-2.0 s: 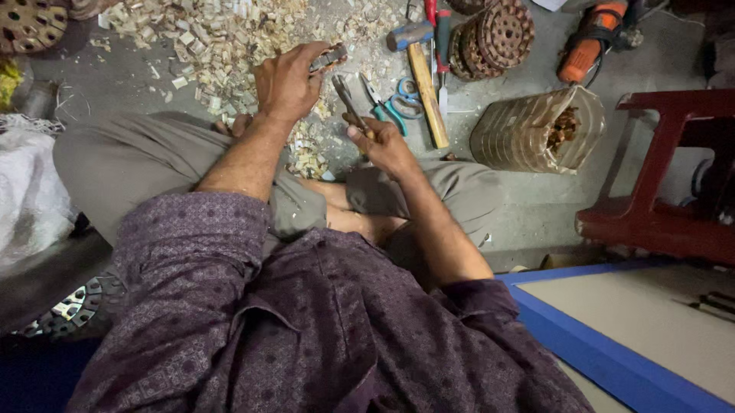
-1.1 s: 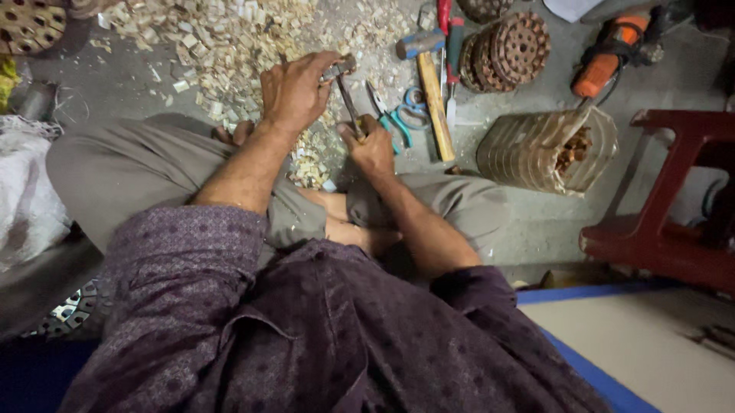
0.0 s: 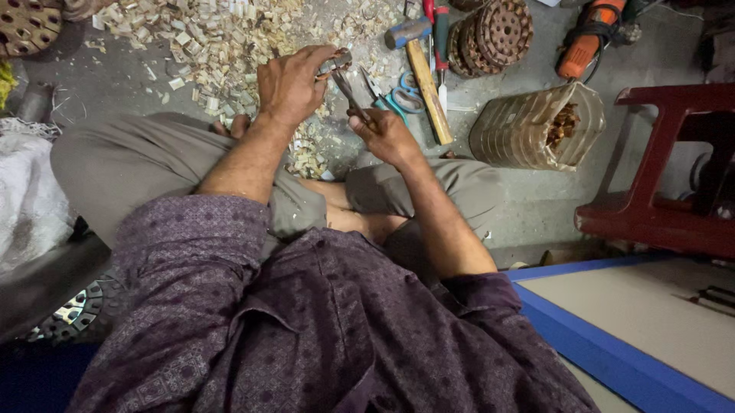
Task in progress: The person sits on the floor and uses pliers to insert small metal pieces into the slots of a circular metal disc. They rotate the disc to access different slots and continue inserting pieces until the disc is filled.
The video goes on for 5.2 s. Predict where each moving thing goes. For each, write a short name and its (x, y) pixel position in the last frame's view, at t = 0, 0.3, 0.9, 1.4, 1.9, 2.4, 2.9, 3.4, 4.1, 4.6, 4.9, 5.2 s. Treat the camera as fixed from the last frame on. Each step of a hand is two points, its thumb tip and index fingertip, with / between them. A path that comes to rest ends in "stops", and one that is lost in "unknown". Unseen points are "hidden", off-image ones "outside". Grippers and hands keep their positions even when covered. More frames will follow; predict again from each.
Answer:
right hand: (352, 124)/(359, 124) (348, 114)/(362, 113) (342, 118)/(367, 119) (348, 129)/(347, 121) (341, 118)/(359, 115) (335, 118)/(359, 126) (346, 123)/(359, 132) (354, 134)/(345, 121) (351, 143)/(352, 121) (345, 122)/(358, 107) (338, 127)/(356, 131) (335, 116)/(356, 126)

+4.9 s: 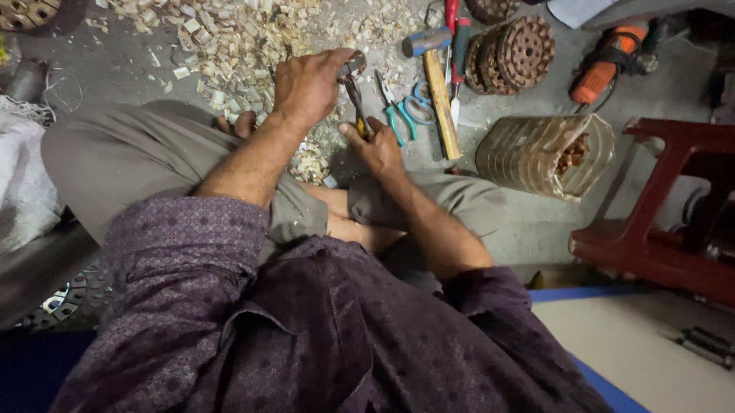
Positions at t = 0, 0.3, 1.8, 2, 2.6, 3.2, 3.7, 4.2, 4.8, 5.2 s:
right hand: (344, 131)/(361, 135) (342, 119)/(361, 131) (360, 147)/(361, 127) (361, 147)/(364, 128) (363, 135)/(372, 108) (363, 138)/(371, 123) (347, 135)/(362, 138) (357, 126)/(377, 133) (357, 146)/(355, 126) (360, 128)/(363, 124)

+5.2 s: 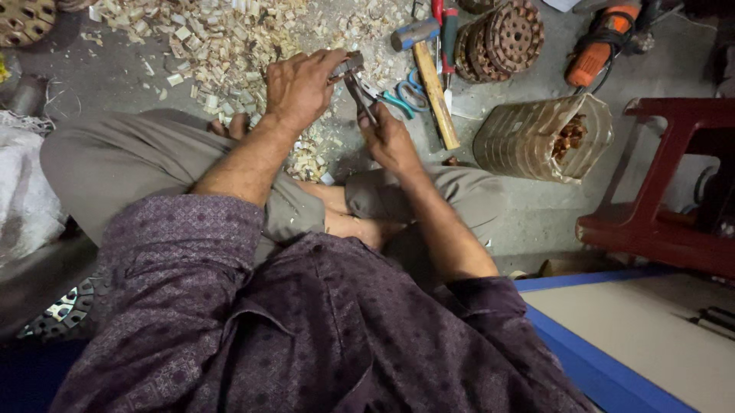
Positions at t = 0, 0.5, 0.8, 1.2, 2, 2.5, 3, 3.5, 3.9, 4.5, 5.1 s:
right hand: (361, 123)/(364, 119) (342, 134)/(357, 133) (347, 124)/(367, 130) (359, 127)/(358, 134) (356, 124)/(371, 110) (348, 124)/(366, 132) (361, 137)/(355, 122) (365, 125)/(361, 113) (353, 119)/(367, 109) (348, 118)/(367, 122) (360, 133)/(354, 115)

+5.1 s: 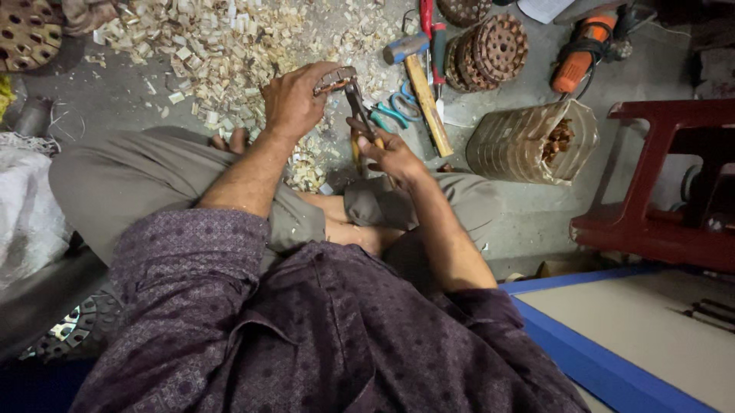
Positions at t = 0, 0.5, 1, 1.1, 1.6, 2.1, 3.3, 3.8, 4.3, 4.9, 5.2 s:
round slotted metal stator disc with copper coils: (332, 80) (333, 82) (333, 84) (337, 80) (329, 75) (332, 77) (331, 80) (332, 80) (337, 80) (305, 66) (339, 55)
yellow-handled pliers: (363, 123) (361, 122) (356, 123) (358, 119) (358, 117) (366, 115) (360, 122) (352, 121) (358, 122) (366, 159) (364, 158)
teal-handled needle-nose pliers: (377, 110) (377, 110) (377, 110) (377, 110) (377, 110) (377, 110) (377, 110) (377, 110) (377, 110) (377, 110) (390, 120)
left hand: (326, 96)/(334, 66) (324, 97)/(338, 69) (325, 96)/(339, 70) (323, 97)/(341, 68) (322, 93)/(332, 58) (330, 91)/(334, 59) (320, 98)/(337, 65) (316, 95)/(335, 63) (327, 94)/(335, 59) (307, 60)/(290, 49) (334, 60)/(332, 45)
right hand: (358, 142)/(350, 125) (359, 142)/(353, 128) (347, 141)/(361, 153) (345, 139)/(361, 151) (337, 135)/(358, 138) (341, 122)/(362, 124) (354, 138)/(354, 127) (343, 133)/(360, 119) (341, 132)/(364, 133) (356, 172)/(365, 154) (388, 130)/(404, 112)

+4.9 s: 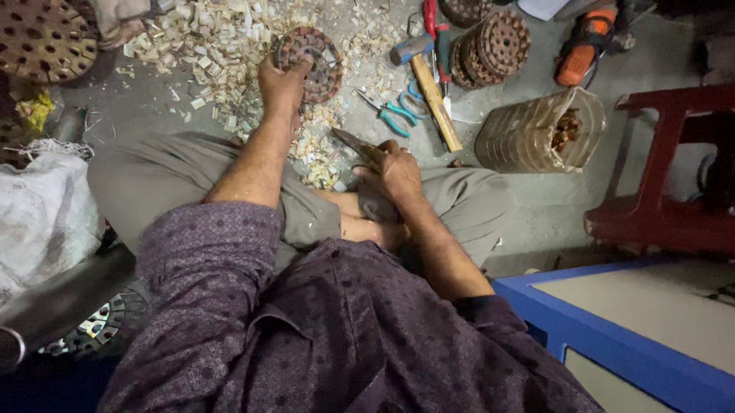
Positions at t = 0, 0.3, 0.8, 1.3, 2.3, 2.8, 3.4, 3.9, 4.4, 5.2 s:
round slotted metal stator disc with copper coils: (308, 65) (340, 52) (340, 54) (342, 50) (348, 57) (354, 68) (361, 71) (349, 62) (358, 69) (370, 74)
teal-handled needle-nose pliers: (385, 108) (391, 115) (387, 128) (387, 129) (388, 132) (384, 139) (381, 145) (384, 154) (393, 136) (392, 148)
left hand: (310, 60)/(293, 50) (334, 57)/(333, 44) (343, 55)/(336, 32) (344, 55)/(331, 35) (350, 60)/(343, 44) (355, 71)/(353, 53) (357, 67)/(364, 56) (352, 67)/(340, 51) (363, 76)/(355, 51) (369, 81)/(367, 59)
right hand: (359, 168)/(367, 150) (390, 127)/(405, 108) (388, 139)/(400, 131) (401, 150)/(383, 147) (392, 140)/(384, 153) (392, 148)/(382, 166) (402, 145)/(390, 180) (383, 169)/(375, 180) (389, 152)/(397, 169) (409, 156)/(397, 185)

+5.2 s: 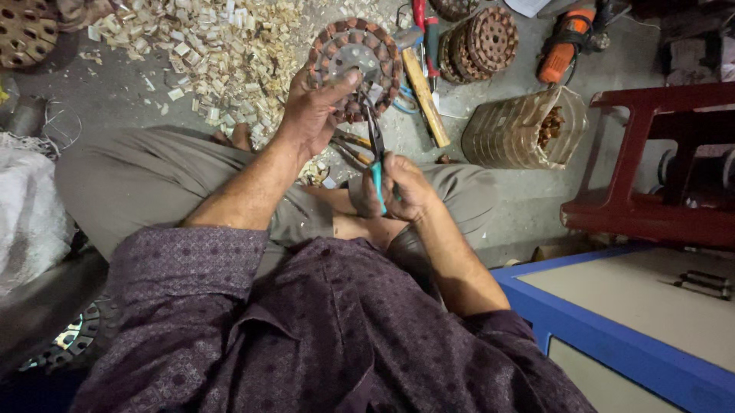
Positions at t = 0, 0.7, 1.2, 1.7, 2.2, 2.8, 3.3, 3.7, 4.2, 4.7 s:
round slotted metal stator disc with copper coils: (354, 69) (344, 57) (347, 58) (345, 57) (341, 59) (360, 76) (351, 70) (360, 71) stops
teal-handled needle-nose pliers: (378, 149) (366, 152) (367, 149) (355, 147) (391, 144) (383, 156) (374, 158) (375, 152) (367, 153) (382, 144)
left hand: (353, 77)/(351, 52) (349, 70)/(351, 54) (347, 68)/(346, 56) (343, 67)/(332, 38) (338, 64)/(324, 39) (357, 81)/(355, 47) (348, 67)/(346, 48) (356, 73)/(334, 58) (349, 68)/(333, 44) (344, 66)/(340, 47)
right hand: (395, 155)/(383, 184) (388, 167)/(357, 179) (374, 159)/(372, 183) (357, 168)/(344, 177) (393, 158)/(388, 166) (403, 154)/(394, 191) (396, 169)/(370, 185) (395, 158)/(376, 186) (364, 168)/(359, 186) (386, 159)/(372, 175)

